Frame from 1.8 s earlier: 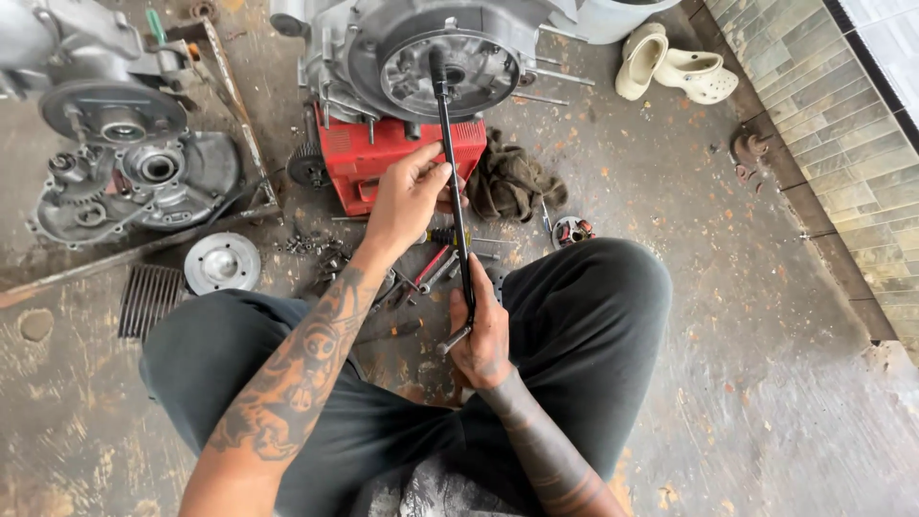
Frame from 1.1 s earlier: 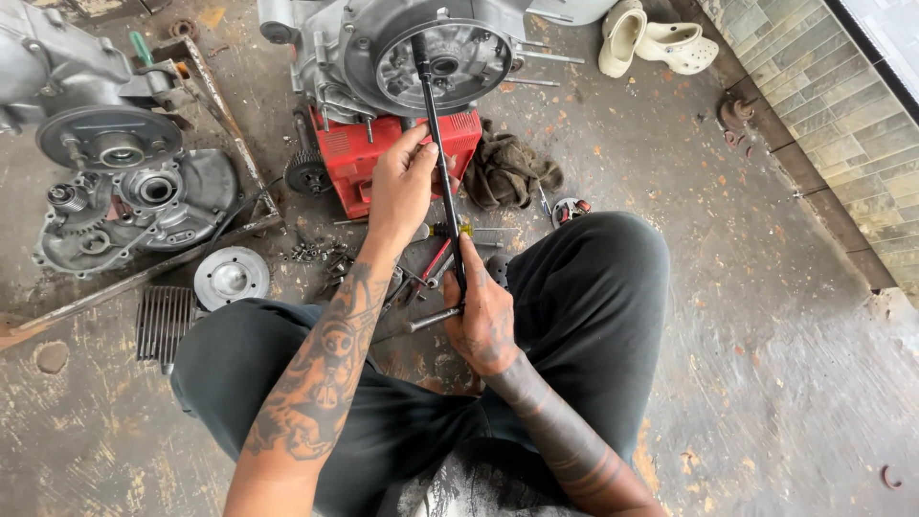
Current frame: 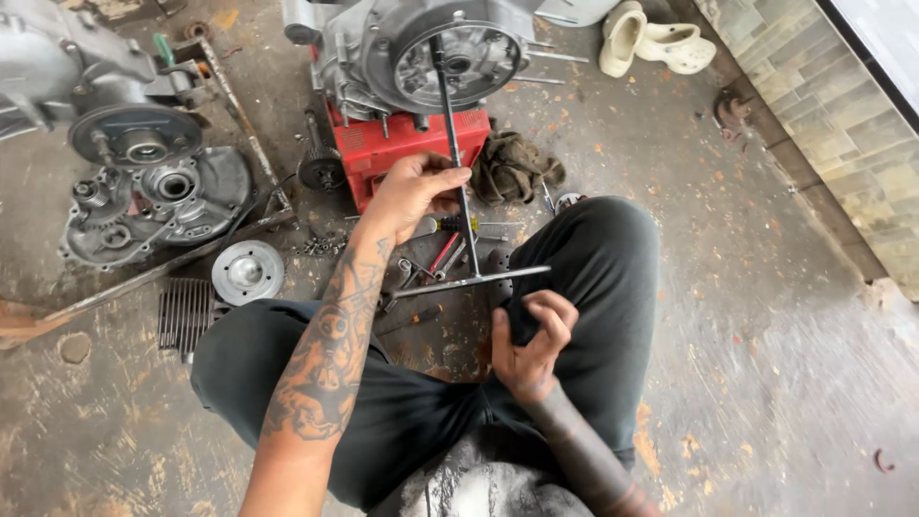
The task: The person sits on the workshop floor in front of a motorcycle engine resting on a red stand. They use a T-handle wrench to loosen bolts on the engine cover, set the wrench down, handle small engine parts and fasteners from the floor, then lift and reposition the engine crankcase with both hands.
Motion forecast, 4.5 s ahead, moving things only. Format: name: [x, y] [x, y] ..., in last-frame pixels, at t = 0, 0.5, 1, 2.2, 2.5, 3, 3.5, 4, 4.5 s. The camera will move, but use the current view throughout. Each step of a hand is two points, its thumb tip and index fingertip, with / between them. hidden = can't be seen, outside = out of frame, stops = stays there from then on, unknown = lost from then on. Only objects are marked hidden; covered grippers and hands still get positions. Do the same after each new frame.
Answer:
left hand: [470, 174]/[456, 171] [475, 165]/[484, 176] [478, 172]/[479, 181] [461, 183]/[466, 170] [467, 183]/[471, 171] [465, 179]/[471, 170] [469, 176]/[480, 173] [469, 179]/[465, 182] [472, 176]/[457, 183]
right hand: [495, 310]/[532, 300] [509, 270]/[493, 282] [471, 292]/[489, 268] [473, 308]/[482, 277] [478, 277]/[465, 314] [485, 270]/[482, 316] [459, 279]/[459, 323] [474, 309]/[515, 289] [460, 303]/[493, 266]

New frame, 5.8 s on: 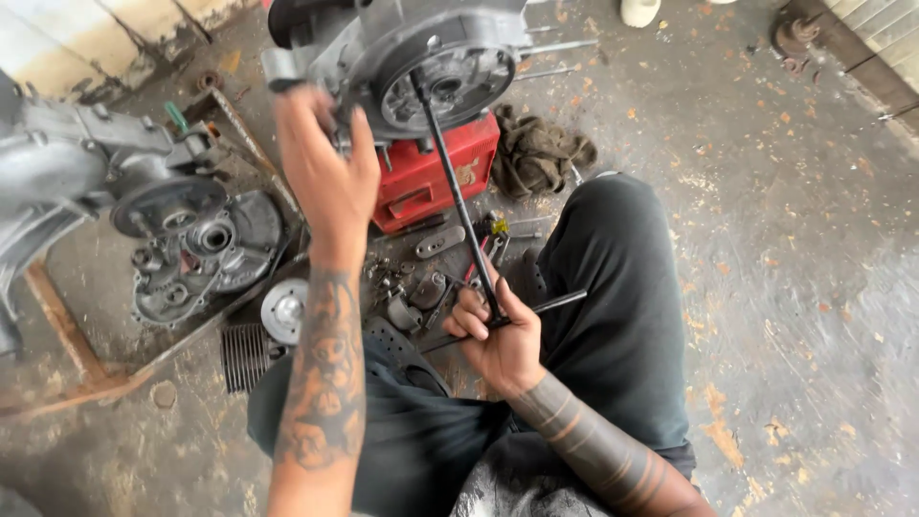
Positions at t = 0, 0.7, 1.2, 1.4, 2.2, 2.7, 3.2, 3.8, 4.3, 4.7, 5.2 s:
black T-handle socket wrench: [461, 210] [465, 202] [455, 199] [456, 206] [457, 213] [491, 258] [496, 194] [518, 222] [498, 277] [534, 273] [551, 274]
left hand: [351, 106]/[335, 104] [450, 170]/[468, 179] [381, 89]/[348, 14] [371, 60]/[358, 31] [366, 53]/[351, 32] [362, 98]/[328, 31] [346, 215]/[324, 179] [360, 244]/[340, 240] [337, 293]/[311, 282] [348, 296]/[320, 281] [356, 315]/[330, 302]
right hand: [503, 282]/[478, 254] [486, 322]/[477, 261] [465, 296]/[484, 244] [452, 321]/[482, 245] [462, 316]/[480, 250] [564, 327]/[546, 282] [508, 198]/[498, 190] [512, 224]/[514, 224] [452, 304]/[446, 304] [497, 314]/[497, 307] [509, 318]/[509, 316]

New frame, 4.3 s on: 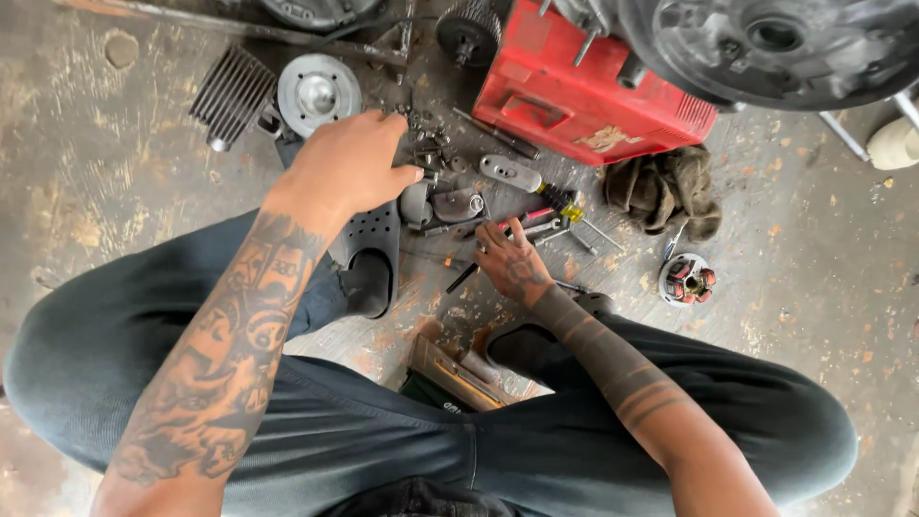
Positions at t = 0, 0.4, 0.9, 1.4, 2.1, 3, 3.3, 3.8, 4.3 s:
black T-handle socket wrench: [546, 281] [566, 295] [575, 305] [577, 307] [572, 308] [586, 312] [588, 319] [592, 307] [592, 307]
small metal coil spring: [475, 204] [475, 204] [475, 204] [475, 204] [475, 204] [474, 229] [471, 227] [518, 236] [532, 223]
left hand: [411, 174]/[395, 132] [417, 184]/[404, 138] [402, 194]/[390, 156] [413, 211]/[409, 182] [446, 227]/[456, 211] [471, 237]/[472, 221] [473, 233]/[469, 217] [513, 233]/[516, 221] [529, 227]/[534, 207]
right hand: [483, 256]/[479, 251] [504, 289]/[510, 286] [508, 299]/[510, 297] [502, 305]/[504, 298] [504, 307]/[500, 289] [508, 310]/[508, 299] [510, 310]/[508, 299] [527, 243]/[529, 226] [544, 227]/[544, 214]

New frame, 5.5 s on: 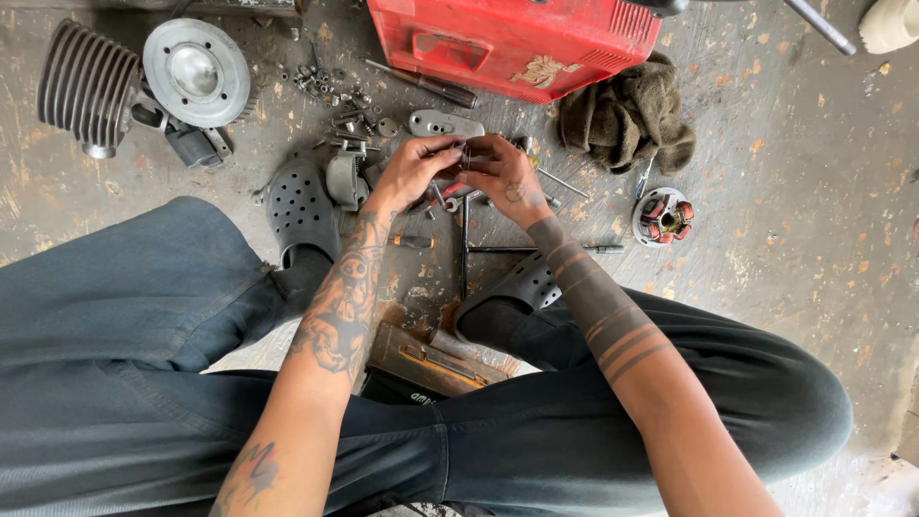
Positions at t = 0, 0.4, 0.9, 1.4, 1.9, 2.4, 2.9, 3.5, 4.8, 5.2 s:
small metal coil spring: [464, 154] [465, 161] [460, 165] [459, 169] [459, 155] [472, 123] [472, 122] [468, 129] [464, 140] [464, 137]
left hand: [456, 154]/[462, 138] [459, 151]/[463, 151] [457, 160]/[458, 172] [456, 158]/[452, 177] [459, 160]/[463, 157] [466, 132]/[468, 105] [467, 124]/[467, 106] [462, 121]/[462, 109] [475, 157]/[475, 126] [480, 153]/[479, 128]
right hand: [458, 179]/[467, 142] [459, 185]/[466, 154] [459, 186]/[466, 159] [454, 186]/[465, 162] [462, 160]/[470, 150] [491, 124]/[479, 123] [495, 126]/[480, 116] [488, 134]/[481, 115] [479, 149]/[482, 128] [480, 138]/[484, 125]

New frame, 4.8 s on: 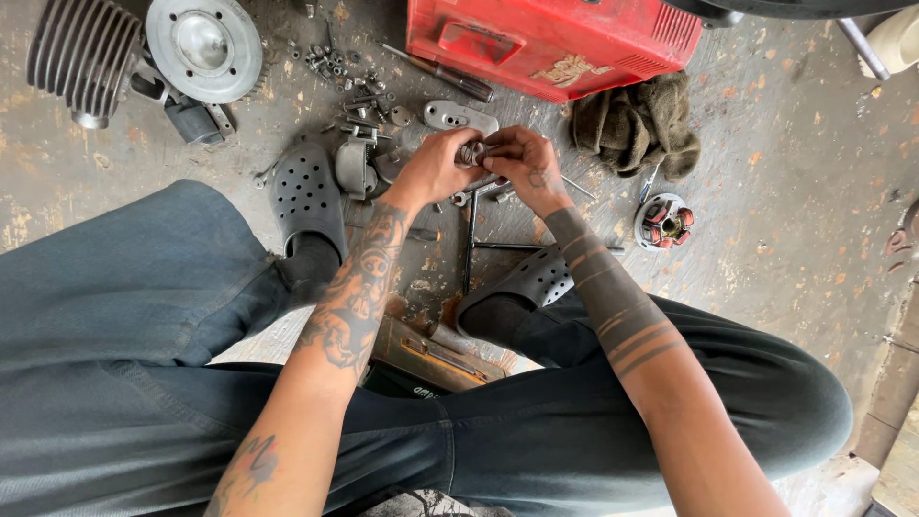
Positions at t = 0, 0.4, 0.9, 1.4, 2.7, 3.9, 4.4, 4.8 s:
left hand: [485, 173]/[486, 139] [491, 170]/[491, 142] [496, 163]/[492, 135] [483, 170]/[489, 137] [466, 151]/[466, 148] [470, 148]/[473, 164] [469, 136]/[471, 152] [468, 148]/[474, 166]
right hand: [487, 162]/[491, 139] [489, 151]/[493, 137] [499, 148]/[497, 143] [489, 157]/[488, 153] [473, 168]/[475, 161] [466, 161]/[474, 144] [457, 178]/[476, 145] [455, 175]/[477, 144]

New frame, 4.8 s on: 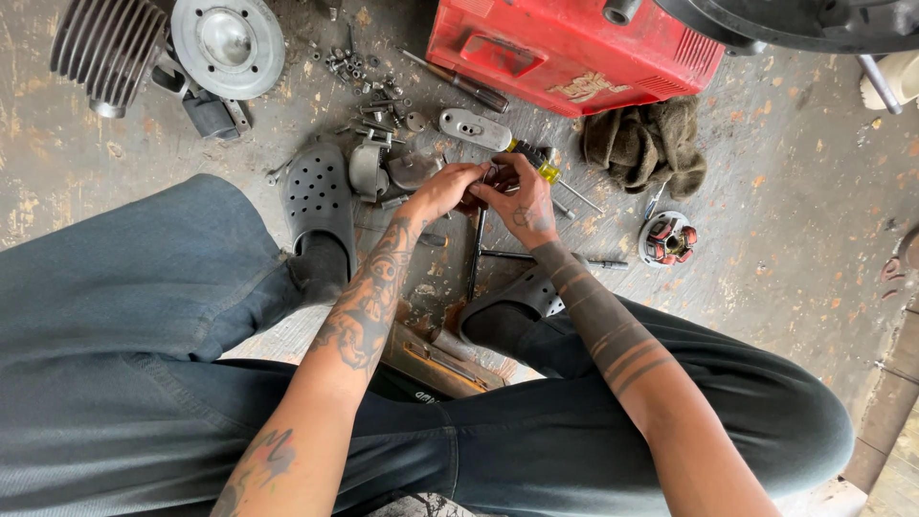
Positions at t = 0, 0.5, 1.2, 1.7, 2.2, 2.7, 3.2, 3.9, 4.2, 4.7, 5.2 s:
left hand: [486, 164]/[490, 182] [490, 162]/[489, 192] [490, 159]/[490, 190] [491, 151]/[490, 181] [492, 156]/[493, 186] [493, 156]/[495, 191] [486, 157]/[491, 188] [488, 169]/[490, 162] [483, 171]/[484, 168] stops

